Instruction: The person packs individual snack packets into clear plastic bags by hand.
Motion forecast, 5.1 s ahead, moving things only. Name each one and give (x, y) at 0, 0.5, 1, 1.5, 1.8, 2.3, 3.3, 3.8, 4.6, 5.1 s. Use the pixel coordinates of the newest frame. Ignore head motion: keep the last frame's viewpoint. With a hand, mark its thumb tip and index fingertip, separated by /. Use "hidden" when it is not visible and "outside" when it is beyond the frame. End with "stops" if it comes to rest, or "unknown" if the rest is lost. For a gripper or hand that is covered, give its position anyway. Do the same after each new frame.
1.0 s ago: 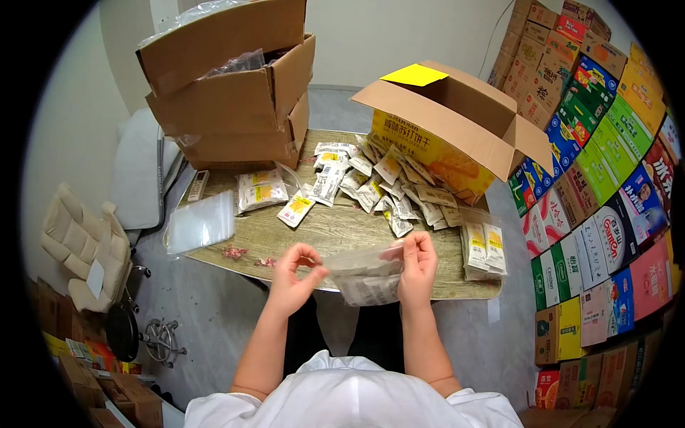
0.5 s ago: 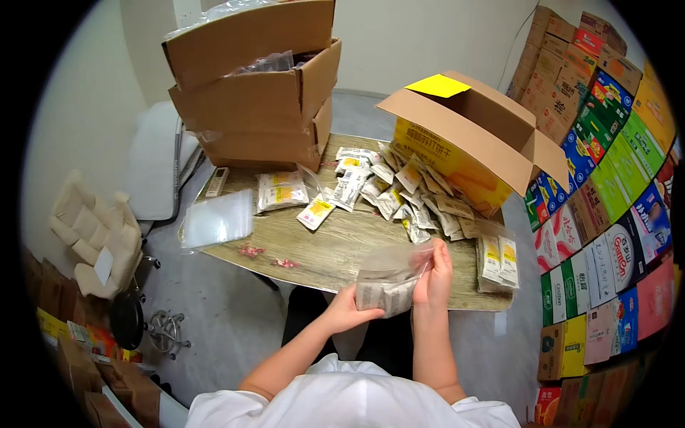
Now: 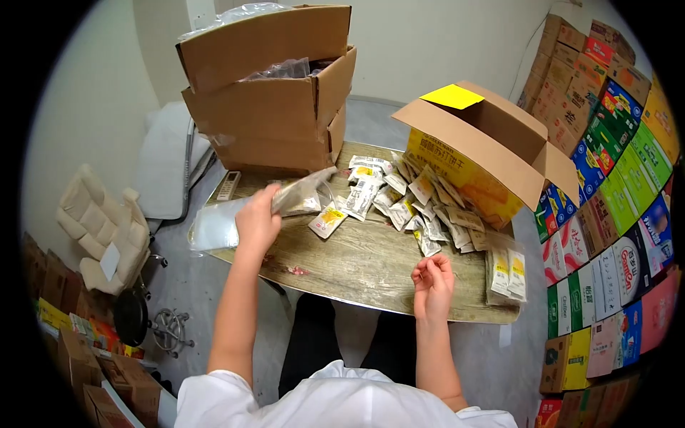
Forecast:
empty clear plastic bag: hidden hidden (225, 226) (232, 225) (268, 253) (351, 289) (351, 297) (356, 301) (356, 305) (280, 249)
left hand: (277, 214)/(280, 189) (286, 220)/(284, 189) (254, 228)/(239, 223) (229, 223)/(229, 225) (279, 251)/(280, 259) (357, 289)/(357, 292) (371, 306)/(364, 307) (365, 300)/(361, 302) (346, 298)/(339, 299) (309, 275)/(303, 277)
right hand: (431, 261)/(433, 260) (429, 262)/(432, 261) (419, 268)/(423, 266) (406, 268)/(409, 266) (372, 270)/(371, 268) (369, 286)/(369, 287) (363, 296)/(368, 297) (369, 294)/(370, 297) (368, 297)/(373, 293) (319, 252)/(316, 243)

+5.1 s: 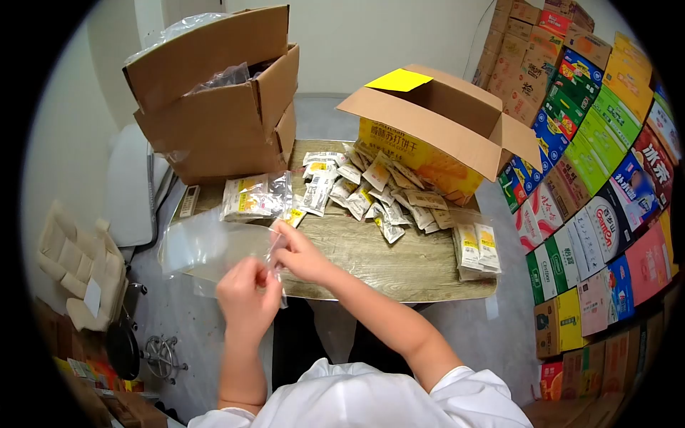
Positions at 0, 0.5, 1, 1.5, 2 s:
empty clear plastic bag: (238, 255) (269, 265) stops
bunch of white and yellow snack packets: (378, 174) (372, 170) (368, 171) (355, 180) (382, 187)
left hand: (268, 277)/(262, 280) (304, 265)/(299, 269) stops
right hand: (277, 252)/(273, 244) (348, 190)/(358, 158) (355, 177)/(365, 162) (362, 196)/(365, 181) (399, 175)/(392, 173)

